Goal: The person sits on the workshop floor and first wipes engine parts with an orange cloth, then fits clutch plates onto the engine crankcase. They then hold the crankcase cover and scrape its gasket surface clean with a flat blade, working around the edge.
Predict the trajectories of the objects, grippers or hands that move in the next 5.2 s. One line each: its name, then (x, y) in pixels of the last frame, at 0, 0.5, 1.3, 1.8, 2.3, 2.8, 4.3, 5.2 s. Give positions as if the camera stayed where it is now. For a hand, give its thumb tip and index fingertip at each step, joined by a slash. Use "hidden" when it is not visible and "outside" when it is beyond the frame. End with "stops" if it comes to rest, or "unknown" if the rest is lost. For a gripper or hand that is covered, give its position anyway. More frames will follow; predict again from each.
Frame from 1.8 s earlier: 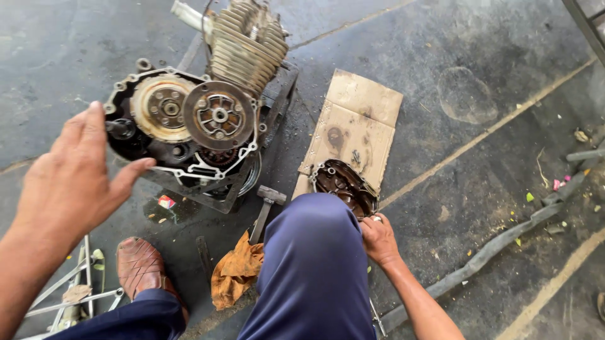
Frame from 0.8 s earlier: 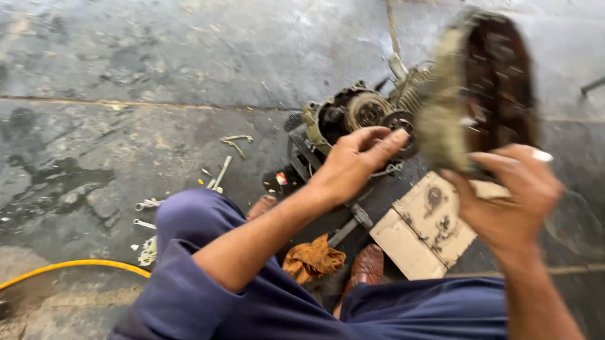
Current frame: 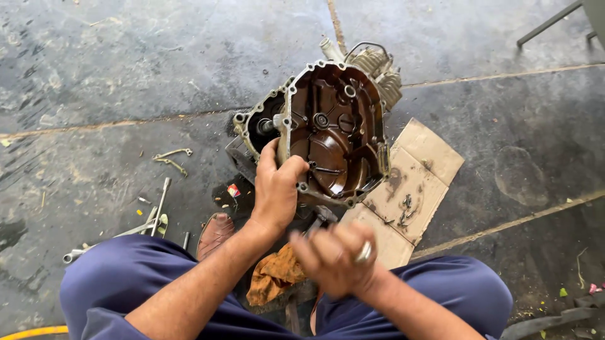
oily metal crankcase cover: (335, 134) (345, 127) (352, 127) (355, 132) (352, 127) (350, 119) (353, 130) (353, 131)
orange cloth: (276, 274) (278, 272) (289, 273) (282, 274) (380, 219) (416, 188) (306, 246) (313, 270)
left hand: (300, 158)/(288, 137) (300, 143)/(293, 128) (307, 137)/(295, 124) (306, 138)/(300, 124) (304, 135)/(301, 122) (301, 132)/(301, 124) (301, 130)/(304, 126) (306, 133)/(307, 131)
right hand: (300, 246)/(296, 232) (282, 256)/(291, 250) (254, 250)/(264, 235) (292, 273)/(289, 262) (393, 197)/(400, 197) (427, 183)/(423, 161) (367, 203)/(374, 198) (311, 271)/(315, 262)

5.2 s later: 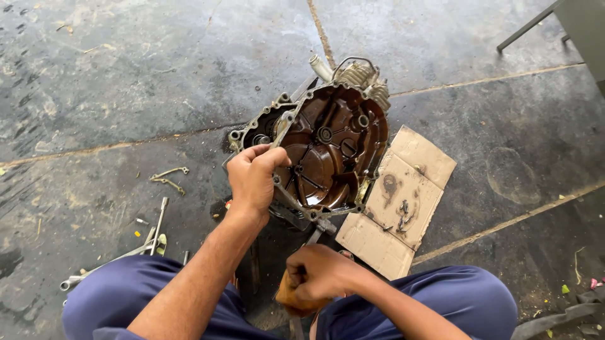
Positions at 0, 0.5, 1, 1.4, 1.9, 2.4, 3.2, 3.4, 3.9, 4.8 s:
orange cloth: (297, 295) (316, 244) (306, 283) (318, 267) stops
flat dark steel blade: (255, 264) (255, 264) (255, 264) (281, 257) (317, 247) (360, 235) (387, 160) (390, 157) (394, 158) (402, 165)
left hand: (282, 157)/(284, 154) (278, 157)/(282, 151) (281, 154)/(283, 150) (284, 158)/(283, 144) (280, 161)/(282, 145) (269, 158)/(272, 146) (271, 162)/(272, 147) stops
right hand: (300, 294)/(304, 284) (340, 276)/(335, 274) (280, 265)/(288, 261) (260, 279)/(267, 266) (262, 275)/(265, 269) (355, 271)/(355, 259) (357, 140)/(361, 137) (361, 136)/(364, 134) (364, 137)/(366, 137) (361, 146)/(366, 147)

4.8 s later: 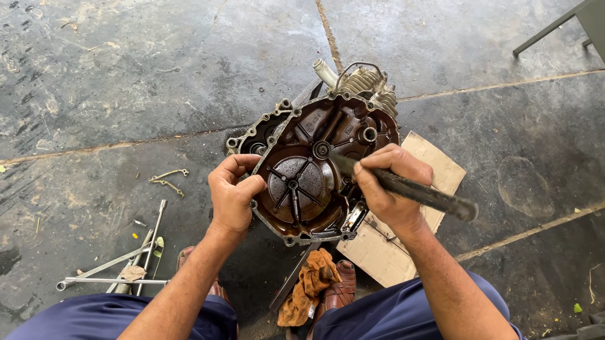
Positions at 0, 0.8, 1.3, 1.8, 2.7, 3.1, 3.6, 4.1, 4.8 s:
flat dark steel blade: (402, 186) (386, 186) (393, 187) (393, 189) (396, 189) (396, 188) (395, 189) (396, 187) (396, 184)
left hand: (259, 179)/(262, 160) (261, 176)/(259, 156) (315, 169)/(327, 134) (313, 170)/(309, 147) (306, 170)/(306, 153) (312, 173)/(308, 154) (314, 174)/(311, 146) (314, 174)/(308, 152) (305, 141)/(320, 107)

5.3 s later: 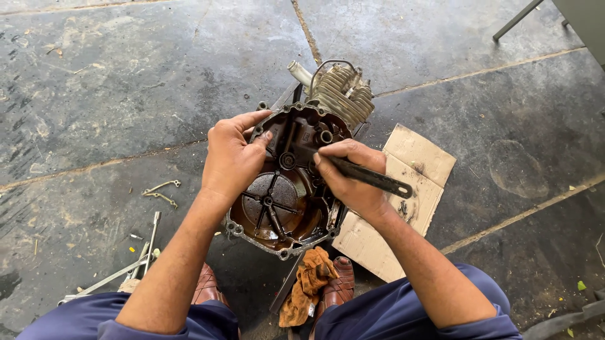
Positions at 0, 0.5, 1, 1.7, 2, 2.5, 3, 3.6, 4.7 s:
flat dark steel blade: (359, 173) (311, 167) (311, 147) (291, 151) (293, 159) (296, 166) (300, 161) (300, 161) (404, 175)
right hand: (320, 157)/(323, 157) (320, 161)/(301, 143) (302, 163)/(298, 143) (290, 161)/(293, 148) (287, 176)/(288, 145) (294, 182)/(294, 160) (312, 163)/(299, 135) (307, 165)/(292, 145) (373, 178)/(375, 165)

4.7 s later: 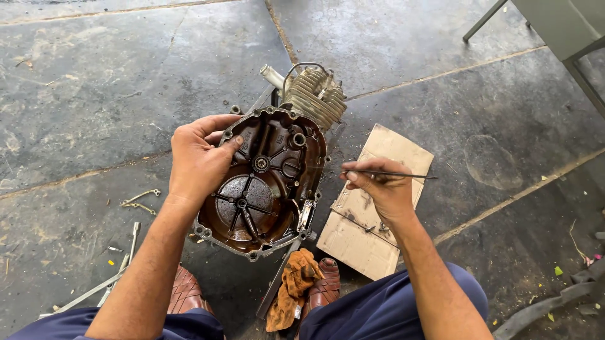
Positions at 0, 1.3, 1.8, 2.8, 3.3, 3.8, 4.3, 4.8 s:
flat dark steel blade: (383, 173) (375, 162) (372, 166) (368, 165) (374, 157) (373, 159) (377, 157) (378, 159)
right hand: (353, 176)/(355, 164) (362, 166)/(363, 157) (357, 174)/(357, 166) (360, 171)/(359, 166) (364, 161)/(363, 160) (362, 163)/(361, 161) (366, 161)/(365, 159) (364, 167)/(363, 162)

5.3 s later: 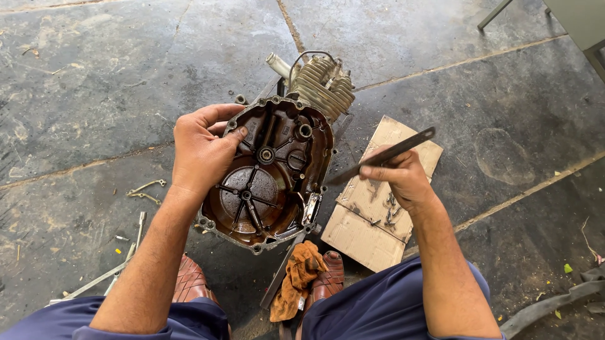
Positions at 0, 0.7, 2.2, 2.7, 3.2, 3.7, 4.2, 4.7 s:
flat dark steel blade: (381, 157) (377, 162) (375, 162) (374, 165) (372, 163) (371, 165) (368, 158) (368, 155)
right hand: (368, 167)/(370, 159) (365, 177)/(368, 169) (363, 176)/(364, 166) (362, 176)/(363, 166) (359, 177)/(360, 169) (356, 179)/(360, 174) (357, 170)/(358, 166) (354, 168)/(354, 150)

